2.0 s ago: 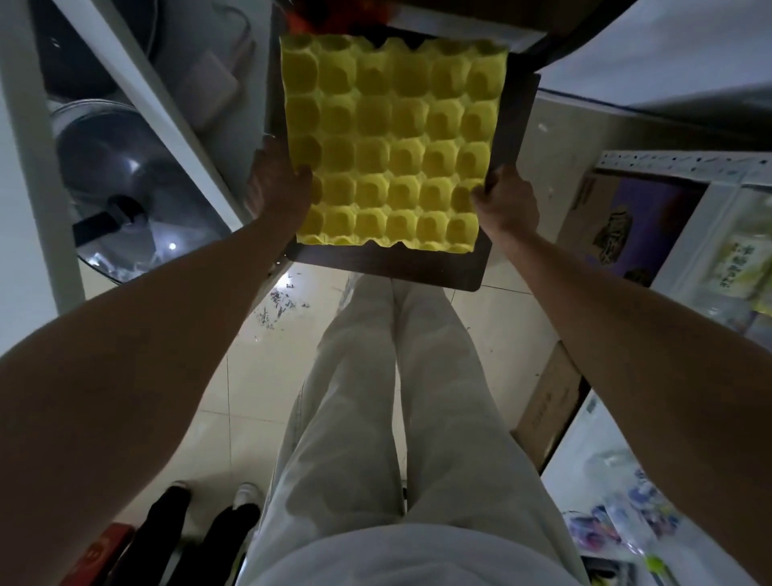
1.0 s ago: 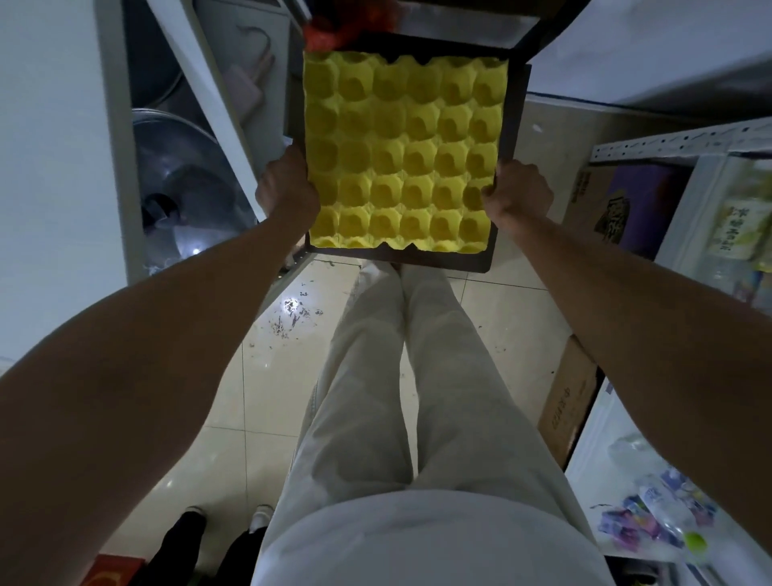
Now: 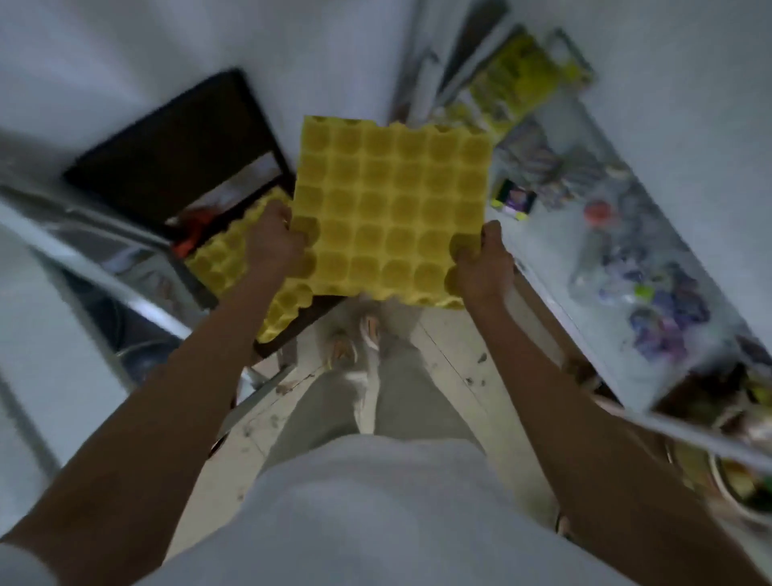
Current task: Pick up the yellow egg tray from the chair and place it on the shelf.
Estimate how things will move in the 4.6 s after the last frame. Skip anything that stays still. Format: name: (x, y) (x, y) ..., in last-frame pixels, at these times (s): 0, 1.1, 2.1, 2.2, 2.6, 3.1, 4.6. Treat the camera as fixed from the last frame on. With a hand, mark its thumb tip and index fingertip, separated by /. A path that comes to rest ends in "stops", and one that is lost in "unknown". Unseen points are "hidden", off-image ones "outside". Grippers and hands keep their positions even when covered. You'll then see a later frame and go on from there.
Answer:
yellow egg tray: (388, 211) outside outside outside outside outside outside
left hand: (300, 236)/(292, 223) (525, 195)/(518, 193) outside outside outside outside (351, 425)/(321, 411)
right hand: (467, 251)/(477, 237) (724, 345)/(718, 350) (761, 81)/(752, 80) (754, 59)/(744, 62) (727, 3)/(724, 8) outside/(730, 6) (402, 382)/(399, 357)

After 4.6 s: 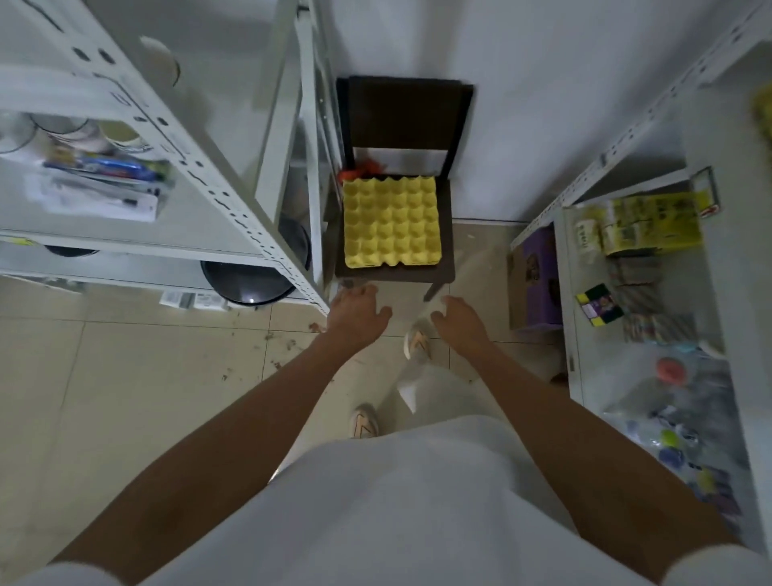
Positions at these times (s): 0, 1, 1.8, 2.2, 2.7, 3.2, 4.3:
yellow egg tray: (391, 221) (386, 242) (390, 240) (389, 232) (405, 211) (527, 262) (634, 421)
left hand: (386, 307)/(372, 290) (357, 223)/(346, 228) (341, 224)/(341, 227) (339, 221)/(341, 227) (350, 193)/(352, 197) (473, 214)/(465, 209) (601, 322)/(602, 315)
right hand: (438, 312)/(444, 303) (442, 226)/(444, 233) (439, 224)/(444, 221) (442, 221)/(444, 216) (460, 208)/(463, 206) (582, 302)/(596, 301) (683, 571)/(698, 573)

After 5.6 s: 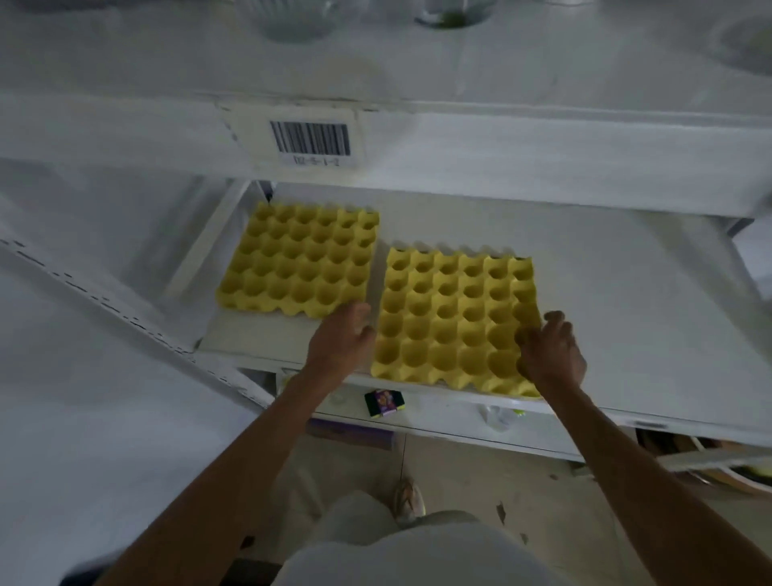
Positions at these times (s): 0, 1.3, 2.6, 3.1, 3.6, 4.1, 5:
yellow egg tray: (457, 319) (434, 227) (435, 240) stops
left hand: (371, 325)/(368, 307) (336, 318)/(342, 281) outside outside outside outside outside
right hand: (529, 332)/(544, 325) (452, 251)/(465, 224) (412, 585)/(406, 557) outside outside outside outside/(256, 584)

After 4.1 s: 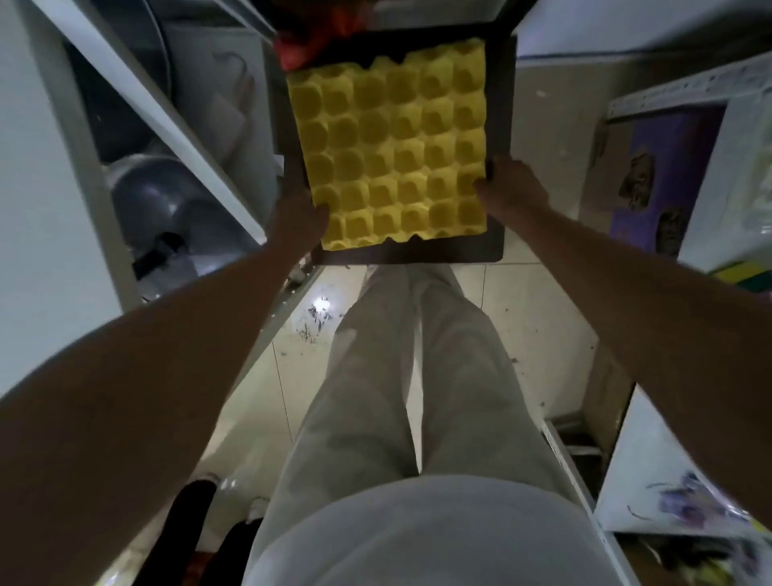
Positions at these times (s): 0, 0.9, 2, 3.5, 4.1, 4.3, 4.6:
yellow egg tray: (393, 147) (395, 148) (437, 138) outside outside outside outside
left hand: (321, 203)/(311, 190) (316, 188)/(297, 177) (320, 174)/(322, 168) outside outside outside outside
right hand: (480, 179)/(491, 167) (483, 170)/(496, 171) (549, 183)/(556, 180) outside outside outside outside

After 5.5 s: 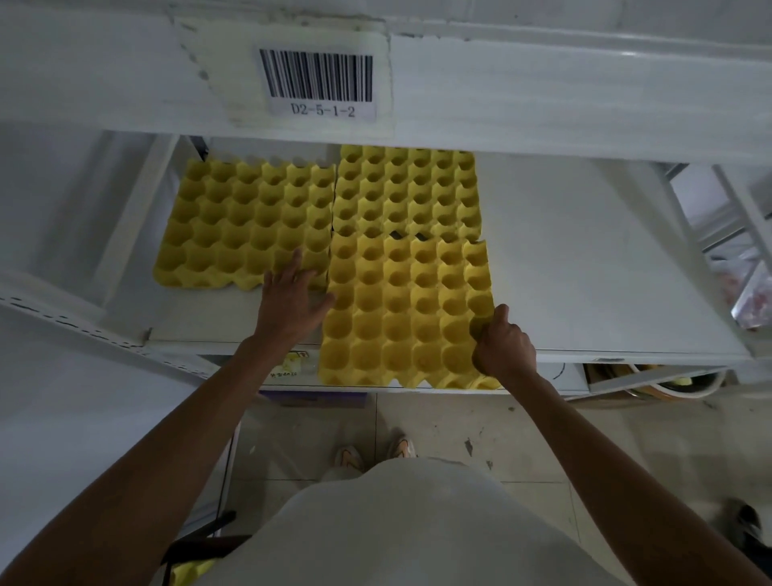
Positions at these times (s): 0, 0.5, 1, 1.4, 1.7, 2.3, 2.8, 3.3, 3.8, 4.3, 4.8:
yellow egg tray: (191, 573) (191, 573) (191, 573) (191, 573) (191, 573) (191, 573) outside outside outside outside outside
left hand: (335, 296)/(316, 275) (360, 311)/(321, 280) (461, 571)/(398, 576) outside outside outside outside outside outside outside outside
right hand: (483, 329)/(496, 325) (498, 296)/(510, 288) (457, 469)/(424, 426) outside outside outside (255, 566)/(252, 552) (253, 560)/(252, 554) (256, 563)/(256, 560) (246, 564)/(251, 558) (240, 569)/(246, 561)

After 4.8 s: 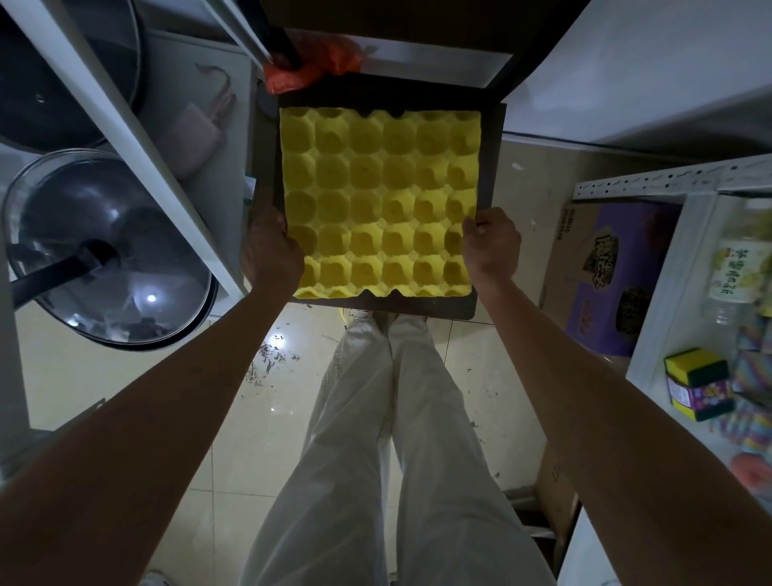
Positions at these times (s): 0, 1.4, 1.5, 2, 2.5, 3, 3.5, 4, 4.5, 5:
yellow egg tray: (380, 203) (390, 230) (408, 245) (739, 533) outside outside outside outside outside outside
left hand: (272, 240)/(280, 223) (234, 269)/(243, 261) (235, 283)/(242, 275) (505, 373)/(496, 344) outside outside outside outside outside outside
right hand: (472, 217)/(474, 222) (526, 256)/(525, 262) (563, 270)/(558, 279) outside outside outside outside outside outside outside

